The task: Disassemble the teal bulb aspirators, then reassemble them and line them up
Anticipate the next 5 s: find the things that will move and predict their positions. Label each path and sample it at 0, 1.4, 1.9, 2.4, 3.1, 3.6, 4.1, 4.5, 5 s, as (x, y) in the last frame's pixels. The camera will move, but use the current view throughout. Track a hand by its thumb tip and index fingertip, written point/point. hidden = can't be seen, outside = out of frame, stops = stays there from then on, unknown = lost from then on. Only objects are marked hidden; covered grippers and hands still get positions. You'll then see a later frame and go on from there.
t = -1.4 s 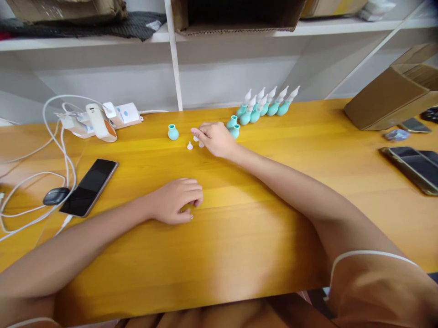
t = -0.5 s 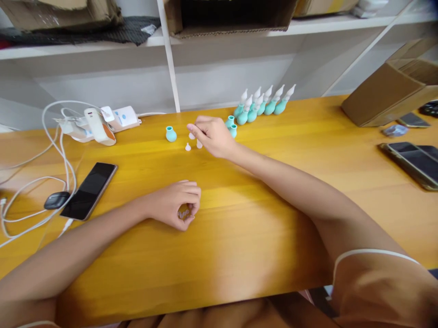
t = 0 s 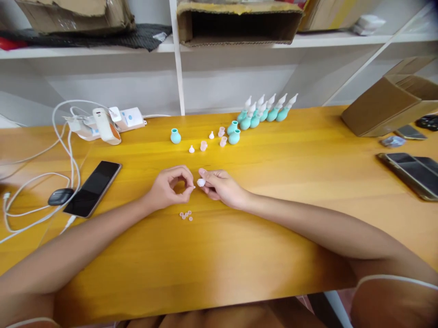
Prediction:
white pointed nozzle tip: (201, 182) (202, 188) (202, 189) (204, 186) (204, 188) (204, 180) (209, 158) (209, 171) (213, 169)
left hand: (192, 190)/(191, 190) (200, 194)/(194, 192) (201, 193)/(194, 187) (200, 196)/(196, 187) (200, 198)/(195, 184) (202, 191)/(197, 186) (194, 181)/(194, 183) (190, 188)/(194, 188) (190, 219)/(191, 216)
right hand: (198, 169)/(206, 190) (199, 173)/(203, 194) (200, 175)/(203, 194) (202, 171)/(204, 191) (201, 174)/(204, 193) (205, 165)/(208, 186) (210, 148)/(216, 166) (208, 162)/(214, 168) (206, 147)/(199, 141)

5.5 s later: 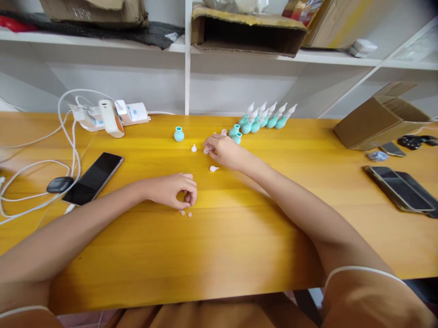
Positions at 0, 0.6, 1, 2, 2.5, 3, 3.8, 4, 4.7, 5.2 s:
clear plastic connector tube: (207, 149) (218, 189) (217, 194) (209, 187) (209, 188) (209, 187) (209, 189) (209, 189) (211, 180) (203, 187)
left hand: (189, 206)/(190, 209) (189, 196)/(193, 198) (184, 203)/(193, 202) (193, 192)/(196, 191) (203, 195)/(201, 191) (205, 192)/(200, 190) (206, 195)/(199, 189) (206, 194)/(199, 189) (205, 192)/(204, 178) (199, 189)/(204, 185)
right hand: (211, 150)/(205, 150) (213, 195)/(221, 193) (220, 208)/(213, 197) (208, 195)/(209, 190) (203, 200)/(207, 194) (204, 196)/(207, 192) (207, 197)/(208, 195) (207, 197)/(208, 194) (208, 186)/(208, 182) (205, 198)/(205, 190)

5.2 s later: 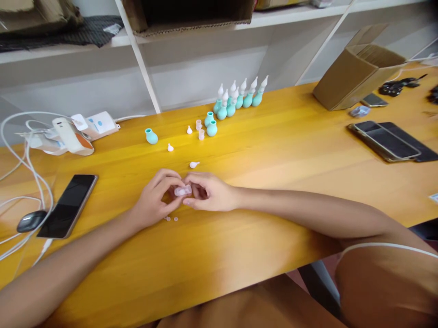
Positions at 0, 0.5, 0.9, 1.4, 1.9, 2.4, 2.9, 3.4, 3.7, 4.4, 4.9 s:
white pointed nozzle tip: (194, 164) (194, 164) (194, 164) (194, 152) (194, 151) (195, 155) (188, 177) (187, 181) (187, 182) (188, 184) (186, 188)
clear plastic connector tube: (183, 190) (166, 189) (173, 188) (181, 190) (179, 188) (178, 186) (178, 183) (182, 184) (181, 185) stops
left hand: (180, 193)/(183, 187) (171, 190)/(181, 181) (175, 191)/(183, 184) (183, 193)/(186, 191) (181, 191)/(184, 188) (179, 188)/(182, 186) (178, 185)/(180, 181) (181, 187)/(183, 183) (183, 187)/(184, 184) (183, 190)/(184, 186) (183, 195)/(182, 191)
right hand: (185, 202)/(185, 193) (204, 160)/(203, 160) (206, 160)/(200, 161) (202, 161)/(193, 157) (199, 157)/(194, 153) (195, 157)/(196, 153) (188, 185)/(190, 174) (191, 186)/(189, 181) (192, 186)/(189, 184) (193, 189)/(191, 184) (192, 190)/(192, 189)

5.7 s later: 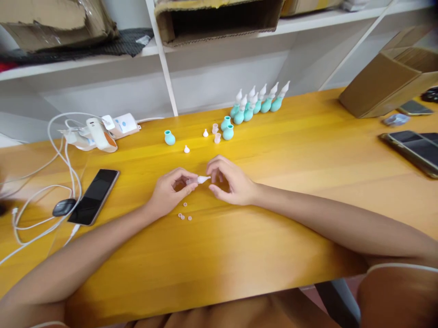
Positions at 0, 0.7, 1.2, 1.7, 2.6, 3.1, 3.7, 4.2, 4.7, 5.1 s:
white pointed nozzle tip: (203, 179) (228, 133) (221, 140) (208, 174) (212, 172) (213, 171) (212, 173) (211, 177) (211, 182) (210, 187)
clear plastic connector tube: (195, 181) (221, 133) (213, 138) (198, 176) (205, 177) (205, 173) (205, 175) (204, 178) (203, 183) (202, 188)
teal rubber bulb: (228, 133) (228, 130) (217, 151) (193, 184) (191, 184) (190, 178) (189, 180) (187, 181) (185, 184) (185, 188)
left hand: (198, 185)/(198, 181) (190, 179)/(194, 178) (194, 183)/(196, 178) (194, 189)/(196, 180) (198, 187)/(199, 183) (195, 183)/(199, 170) (196, 183)/(198, 175) (193, 180)/(195, 179) (191, 180)/(193, 187) (190, 181)/(186, 195)
right hand: (207, 187)/(208, 179) (233, 129)/(233, 144) (227, 136)/(225, 155) (213, 169)/(214, 187) (212, 167)/(225, 178) (212, 165)/(226, 177) (213, 169)/(225, 181) (212, 181)/(217, 184) (210, 190)/(215, 185) (211, 196)/(214, 190)

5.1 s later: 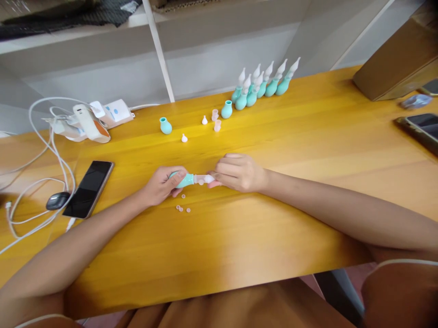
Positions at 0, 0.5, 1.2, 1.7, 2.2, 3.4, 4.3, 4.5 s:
white pointed nozzle tip: (209, 179) (209, 178) (208, 179) (212, 161) (218, 159) (276, 74) (266, 76) (266, 76)
clear plastic connector tube: (201, 179) (201, 179) (201, 179) (204, 165) (212, 166) (273, 84) (264, 85) (264, 85)
teal rubber bulb: (182, 180) (182, 180) (183, 180) (187, 171) (201, 175) (266, 96) (261, 95) (261, 95)
left hand: (187, 172)/(183, 188) (188, 174)/(188, 186) (189, 175)/(191, 179) (177, 164)/(185, 168) (180, 176)/(185, 168) stops
right hand: (210, 187)/(213, 181) (210, 187)/(214, 180) (208, 187)/(218, 180) (215, 156)/(229, 170) (215, 147)/(219, 166) (273, 67)/(281, 74) (289, 27)/(284, 53) (279, 13)/(284, 43)

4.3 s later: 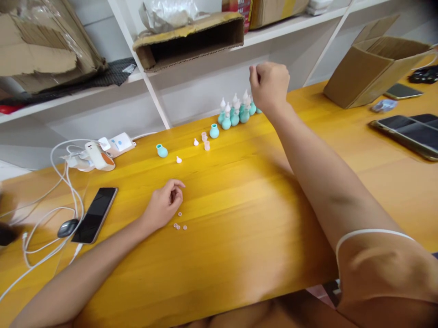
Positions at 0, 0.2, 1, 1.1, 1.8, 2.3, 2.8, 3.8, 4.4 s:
white pointed nozzle tip: (179, 159) (179, 159) hidden hidden hidden hidden (190, 189) (187, 197) (188, 199)
small clear ring: (180, 214) (180, 214) (180, 214) (180, 214) hidden hidden (184, 197) hidden hidden
left hand: (179, 194)/(183, 189) (179, 195)/(183, 189) (181, 198)/(186, 198) (181, 200)/(188, 203) (185, 215)/(192, 213) (183, 198)/(184, 195) (187, 197)/(178, 191) (187, 205)/(180, 206) (189, 206)/(181, 204)
right hand: (252, 69)/(254, 86) (239, 64)/(247, 83) (178, 167)/(174, 168) (179, 166)/(175, 168) (180, 161)/(184, 157) (176, 162)/(181, 163) (182, 180)/(181, 185) (182, 188)/(180, 191) (183, 192)/(181, 193)

